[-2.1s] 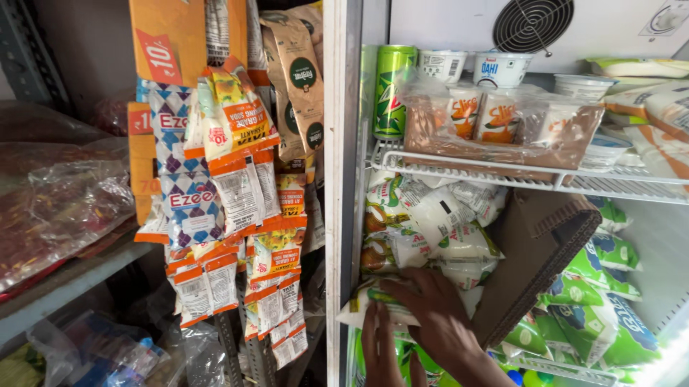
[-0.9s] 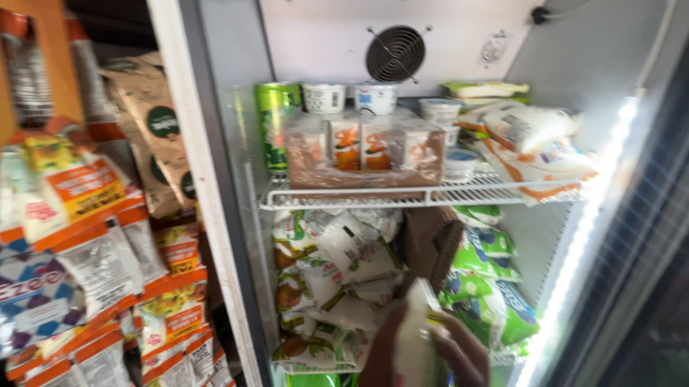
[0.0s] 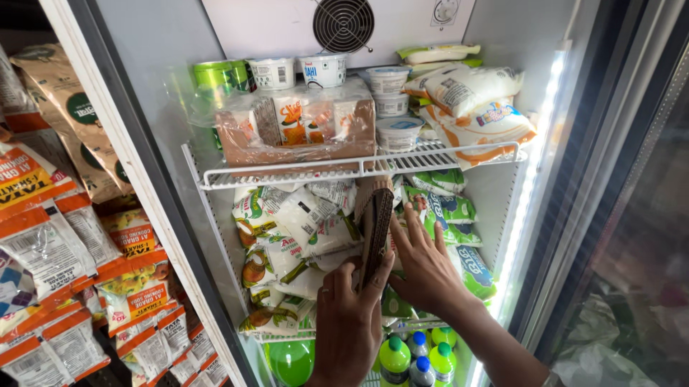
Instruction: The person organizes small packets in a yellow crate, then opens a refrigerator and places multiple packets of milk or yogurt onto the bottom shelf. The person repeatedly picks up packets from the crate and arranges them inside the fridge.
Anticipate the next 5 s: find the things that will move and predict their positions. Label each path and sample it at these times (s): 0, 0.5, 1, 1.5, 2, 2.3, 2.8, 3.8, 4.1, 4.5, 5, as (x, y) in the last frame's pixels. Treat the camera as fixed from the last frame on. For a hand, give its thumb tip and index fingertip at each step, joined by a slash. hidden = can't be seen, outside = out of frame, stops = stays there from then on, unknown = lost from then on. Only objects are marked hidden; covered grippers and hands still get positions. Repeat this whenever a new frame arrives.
white and green dairy pouch: (401, 231) (396, 245) (400, 231) (397, 241) (405, 244) (405, 244) hidden hidden hidden hidden hidden
brown cardboard divider: (375, 236) (375, 249) (373, 252) (370, 248) (366, 242) (366, 242) (366, 242) hidden hidden hidden hidden
left hand: (377, 298)/(388, 254) (363, 337)/(357, 304) (345, 355)/(341, 332) (357, 369)/(356, 348) (339, 380)/(324, 349) outside outside outside outside outside outside
right hand: (392, 275)/(393, 212) (387, 283)/(397, 217) (405, 253)/(403, 212) (384, 275)/(392, 212) (379, 333)/(373, 324) outside outside outside outside outside outside

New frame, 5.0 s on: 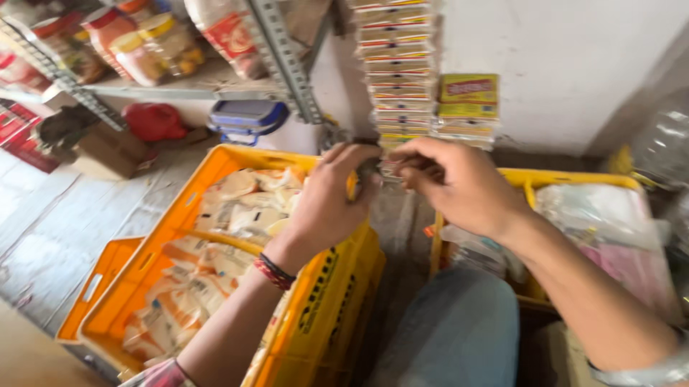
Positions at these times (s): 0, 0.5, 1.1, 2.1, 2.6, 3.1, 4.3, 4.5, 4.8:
white and orange milk pouch: hidden (307, 190) (282, 145) outside outside outside outside outside outside
left hand: (372, 180)/(375, 151) (309, 178)/(304, 182) (296, 108)/(284, 124) outside outside outside outside outside outside
right hand: (402, 176)/(392, 159) (313, 180)/(311, 168) (283, 168)/(294, 128) outside outside outside outside outside outside

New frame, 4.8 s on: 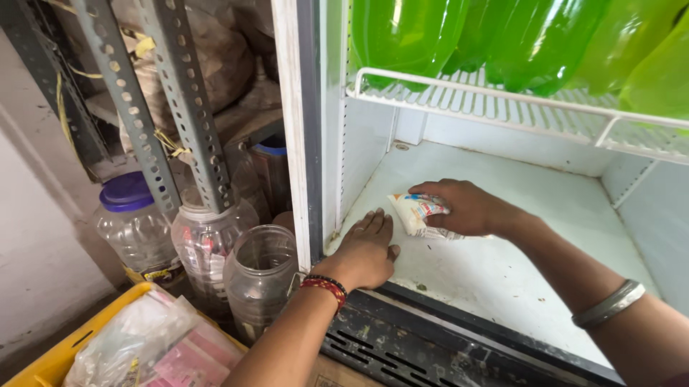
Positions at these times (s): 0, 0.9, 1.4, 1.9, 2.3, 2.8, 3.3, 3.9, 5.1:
white and orange milk pouch: (422, 214) (422, 144) (407, 150) (414, 150) stops
left hand: (393, 248)/(386, 217) (397, 214)/(389, 186) (398, 219)/(390, 190) (399, 223)/(389, 181) (351, 235)/(351, 194) unknown
right hand: (430, 226)/(414, 195) (422, 142)/(420, 126) (388, 157)/(399, 136) (384, 175)/(395, 141) (370, 215)/(380, 195) outside unknown

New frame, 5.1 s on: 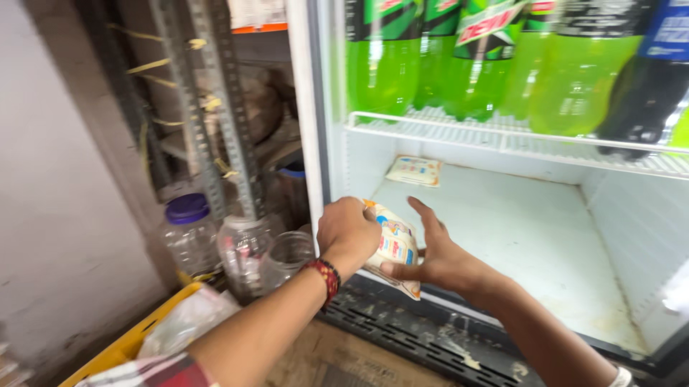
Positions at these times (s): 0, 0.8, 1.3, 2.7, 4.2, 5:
white and orange milk pouch: (392, 245) (392, 183) (384, 184) hidden hidden (395, 189)
left hand: (370, 213)/(365, 219) (386, 241)/(370, 244) (385, 224)/(380, 211) (36, 327)/(42, 307) unknown
right hand: (380, 274)/(405, 198) (383, 184)/(395, 164) (384, 197)/(391, 176) (83, 330)/(96, 307) outside (251, 222)/(238, 219)

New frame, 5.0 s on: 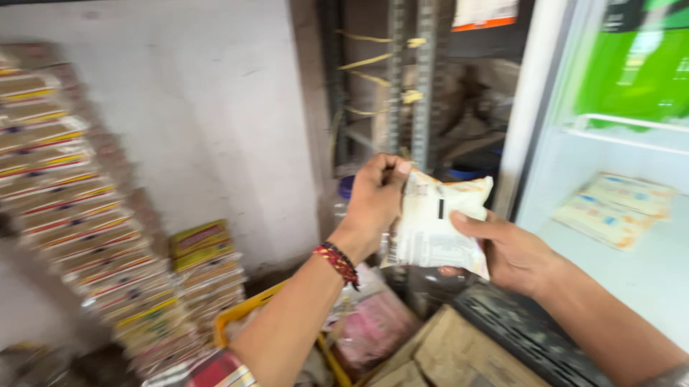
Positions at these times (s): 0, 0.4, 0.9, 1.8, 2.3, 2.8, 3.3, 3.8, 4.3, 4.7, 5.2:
white and orange milk pouch: (439, 224) (506, 219) (590, 229) (567, 235) (568, 232) (577, 230) stops
white and orange milk pouch: hidden hidden hidden hidden hidden hidden hidden outside outside (263, 262) (494, 285)
left hand: (406, 165)/(408, 172) (455, 202)/(450, 203) (484, 239)/(484, 246) (557, 267)/(554, 239) (539, 269)/(536, 241) (450, 248)/(455, 219) (111, 332)/(124, 277) outside outside (229, 226)/(230, 247) (460, 257)/(449, 261)
right hand: (458, 215)/(437, 208) (512, 213)/(502, 208) (596, 225)/(585, 214) (554, 251)/(568, 209) (535, 237)/(559, 205) (484, 255)/(519, 254) (155, 333)/(150, 329) outside outside/(15, 284) (288, 233)/(276, 233) (490, 274)/(476, 269)

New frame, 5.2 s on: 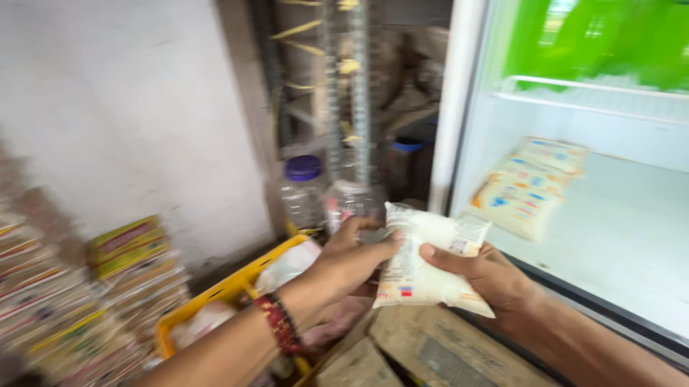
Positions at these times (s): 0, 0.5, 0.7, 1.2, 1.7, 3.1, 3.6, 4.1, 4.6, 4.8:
white and orange milk pouch: (433, 261) (586, 208) (617, 164) (610, 156) (614, 169) hidden hidden hidden hidden hidden
white and orange milk pouch: outside outside outside outside outside outside outside outside (98, 243) (237, 238)
left hand: (398, 237)/(388, 242) (533, 246)/(521, 231) (583, 227)/(576, 201) (604, 212)/(588, 179) (609, 215)/(583, 190) outside outside outside (76, 134)/(78, 186) (233, 122)/(230, 168)
right hand: (428, 251)/(416, 246) (582, 200)/(580, 195) (617, 171)/(630, 150) (613, 156)/(606, 139) (584, 156)/(596, 143) outside outside outside (129, 262)/(150, 185) (269, 166)/(208, 187)

